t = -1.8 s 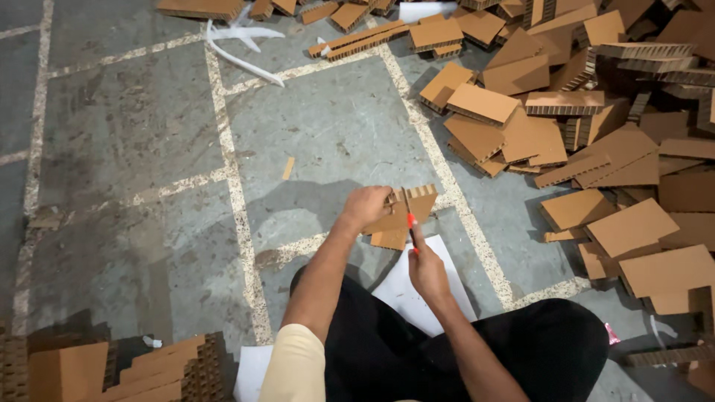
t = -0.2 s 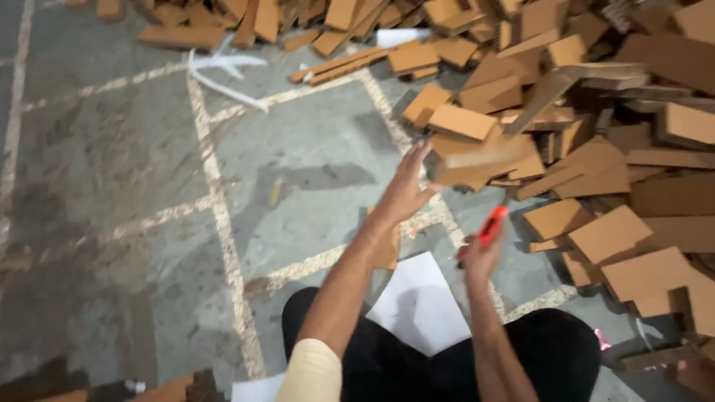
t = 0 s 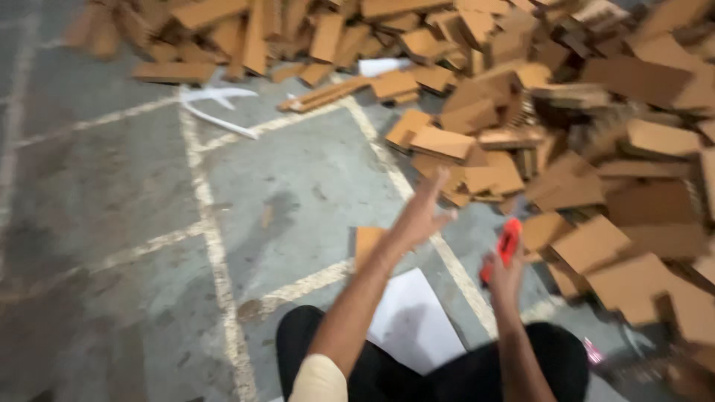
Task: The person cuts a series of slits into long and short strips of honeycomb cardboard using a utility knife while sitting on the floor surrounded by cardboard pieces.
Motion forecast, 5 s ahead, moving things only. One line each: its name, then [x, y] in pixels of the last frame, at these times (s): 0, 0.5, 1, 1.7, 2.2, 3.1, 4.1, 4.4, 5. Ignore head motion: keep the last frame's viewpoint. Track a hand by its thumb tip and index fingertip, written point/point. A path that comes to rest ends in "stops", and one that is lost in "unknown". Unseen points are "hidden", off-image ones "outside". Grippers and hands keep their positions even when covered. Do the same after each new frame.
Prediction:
red utility knife: [507, 242] [458, 248] [422, 253] [406, 255] [414, 257] [435, 254] [412, 246] [409, 243] [403, 256]
long honeycomb cardboard strip: hidden outside outside outside outside [226, 262] [229, 266] [228, 264] [228, 261]
left hand: [454, 214]/[443, 171] [226, 350]/[189, 325] outside outside outside [369, 241]/[346, 221] [370, 241]/[361, 230] stops

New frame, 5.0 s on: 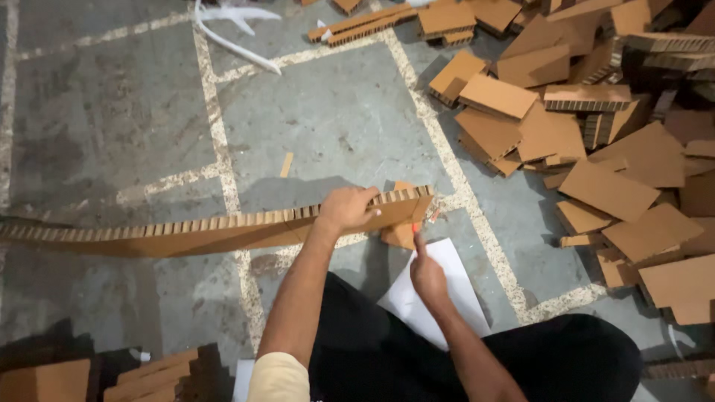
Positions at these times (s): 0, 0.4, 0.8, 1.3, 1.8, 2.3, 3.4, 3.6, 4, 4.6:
red utility knife: [417, 228] [479, 226] [483, 227] [421, 215] [420, 209] [414, 236] [424, 207] [427, 205] [423, 197] [503, 227]
long honeycomb cardboard strip: [218, 233] [202, 239] [204, 235] [214, 238] [225, 230] [213, 220] [227, 249] [231, 244] [238, 234] [210, 249]
thin honeycomb cardboard offcut: hidden [459, 172] [499, 210] stops
left hand: [379, 211]/[371, 197] [370, 213]/[366, 197] [367, 216]/[358, 201] [382, 209]/[373, 193] [383, 206]/[374, 193] [381, 202]/[377, 184] [386, 198]/[382, 182] [385, 199]/[381, 182] [385, 195]/[382, 178] [374, 209]/[369, 184]
right hand: [417, 260]/[418, 230] [459, 247]/[476, 223] [474, 250]/[495, 219] [423, 249]/[428, 215] [419, 242]/[425, 211] [420, 265]/[418, 235] [425, 243]/[432, 210] [427, 238]/[434, 205] [421, 232]/[427, 202] [508, 239]/[504, 220]

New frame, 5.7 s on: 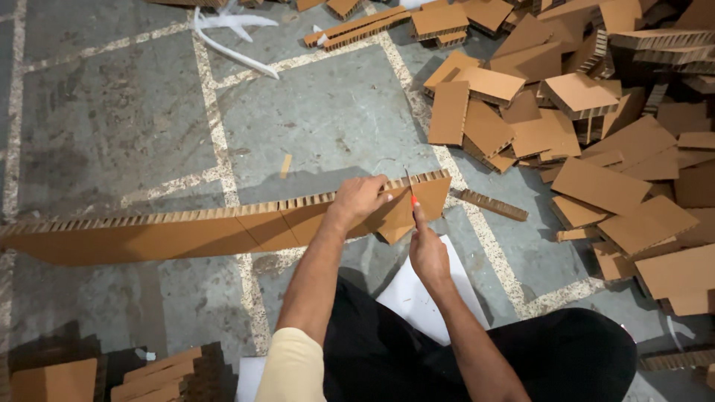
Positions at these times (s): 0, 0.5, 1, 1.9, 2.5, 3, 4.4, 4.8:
red utility knife: [413, 201] [411, 228] [521, 226] [415, 198] [418, 239] [442, 219] [412, 221] [469, 222]
long honeycomb cardboard strip: [229, 230] [230, 235] [215, 244] [247, 235] [228, 234] [263, 238] [273, 232] [247, 239]
left hand: [390, 197]/[381, 188] [390, 194]/[380, 184] [347, 217]/[343, 196] [381, 198]/[372, 185] [379, 202]/[370, 188] [377, 207]/[369, 191] [382, 199]/[372, 184] [373, 206]/[369, 188]
right hand: [415, 235]/[421, 202] [415, 257]/[416, 226] [501, 238]/[534, 212] [416, 232]/[420, 199] [424, 257]/[428, 223] [441, 244]/[456, 210] [417, 254]/[417, 222] [461, 242]/[476, 217]

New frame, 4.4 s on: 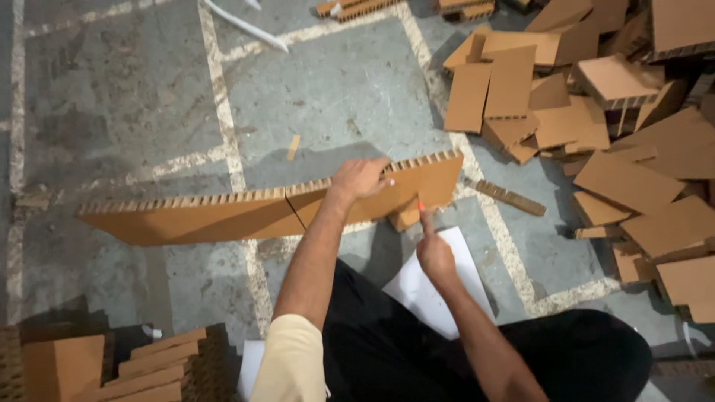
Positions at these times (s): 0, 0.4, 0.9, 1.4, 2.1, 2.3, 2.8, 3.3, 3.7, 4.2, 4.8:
red utility knife: [421, 207] [481, 210] [430, 198] [428, 190] [425, 189] [423, 210] [501, 209] [429, 198] [425, 198] [421, 191] [417, 231]
long honeycomb cardboard strip: [277, 212] [250, 219] [289, 216] [291, 211] [294, 211] [294, 211] [270, 212] [303, 210] stops
right hand: [424, 241]/[427, 208] [472, 231]/[489, 206] [430, 234]/[443, 198] [430, 227]/[435, 192] [424, 225]/[430, 190] [425, 241]/[429, 207] [489, 222]/[503, 205] [431, 235]/[444, 198] [425, 233]/[430, 199] [424, 227]/[427, 190] [424, 256]/[422, 225]

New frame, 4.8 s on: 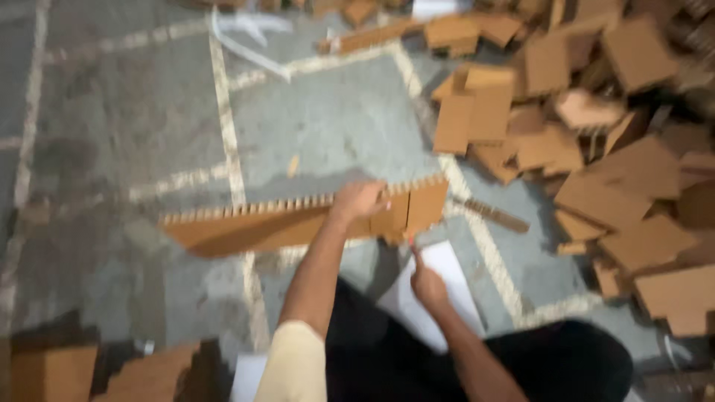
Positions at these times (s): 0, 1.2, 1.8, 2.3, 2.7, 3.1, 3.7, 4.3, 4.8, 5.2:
red utility knife: [411, 242] [416, 205] [414, 236] [475, 219] [414, 208] [418, 204] [415, 202] [411, 230] [511, 215] [485, 221]
long honeycomb cardboard strip: [307, 221] [325, 216] [328, 217] [317, 217] [339, 215] [341, 210] [343, 211] [346, 209] [322, 221] [365, 208]
left hand: [388, 206]/[381, 190] [390, 202]/[384, 188] [391, 203]/[384, 188] [361, 211]/[358, 192] [388, 202]/[384, 187] [388, 199]/[384, 184] [389, 200]/[386, 184] [389, 199]/[384, 182] [386, 204]/[385, 185] [387, 208]/[387, 188]
right hand: [418, 267]/[416, 237] [417, 239]/[422, 207] [422, 267]/[419, 235] [464, 240]/[487, 212] [416, 240]/[421, 208] [418, 237]/[423, 204] [417, 236]/[421, 201] [416, 263]/[415, 233] [494, 225]/[522, 204] [473, 237]/[497, 209]

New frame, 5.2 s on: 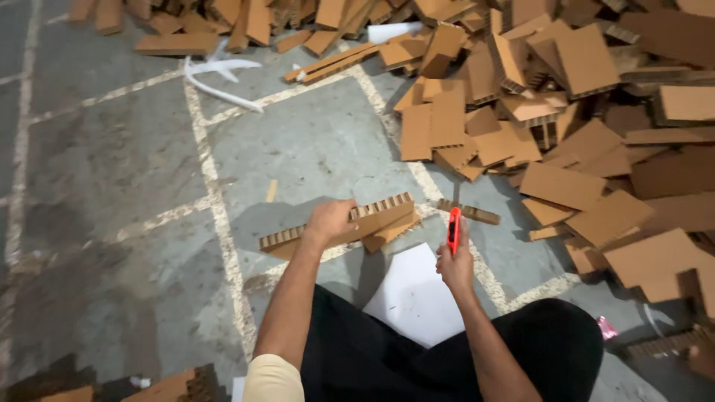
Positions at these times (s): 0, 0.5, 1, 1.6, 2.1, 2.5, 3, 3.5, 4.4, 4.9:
red utility knife: [454, 228] [453, 227] [461, 216] [441, 224] [458, 251] [453, 224] [447, 232] [397, 207] [417, 230] [384, 222]
long honeycomb cardboard strip: [338, 228] [343, 244] [345, 221] [339, 215] [338, 215] [332, 218] [335, 206] [289, 184] [330, 228] [338, 229]
small flat cardboard block: [392, 231] [392, 231] [392, 231] [392, 231] [392, 231] [392, 231] [392, 231] [377, 217] [374, 246] [374, 246]
left hand: [359, 226]/[357, 206] [358, 243]/[356, 228] [356, 210]/[353, 202] [351, 213]/[346, 200] [349, 210]/[342, 200] [341, 217]/[336, 202] [349, 205]/[338, 188] [299, 189]/[288, 170] [346, 221]/[351, 199] [355, 224]/[351, 206]
right hand: [444, 245]/[464, 216] [446, 243]/[461, 212] [449, 237]/[470, 205] [435, 246]/[450, 207] [452, 274]/[472, 234] [448, 246]/[465, 213] [440, 247]/[439, 238] [392, 220]/[397, 200] [416, 250]/[422, 221] [393, 253]/[390, 222]

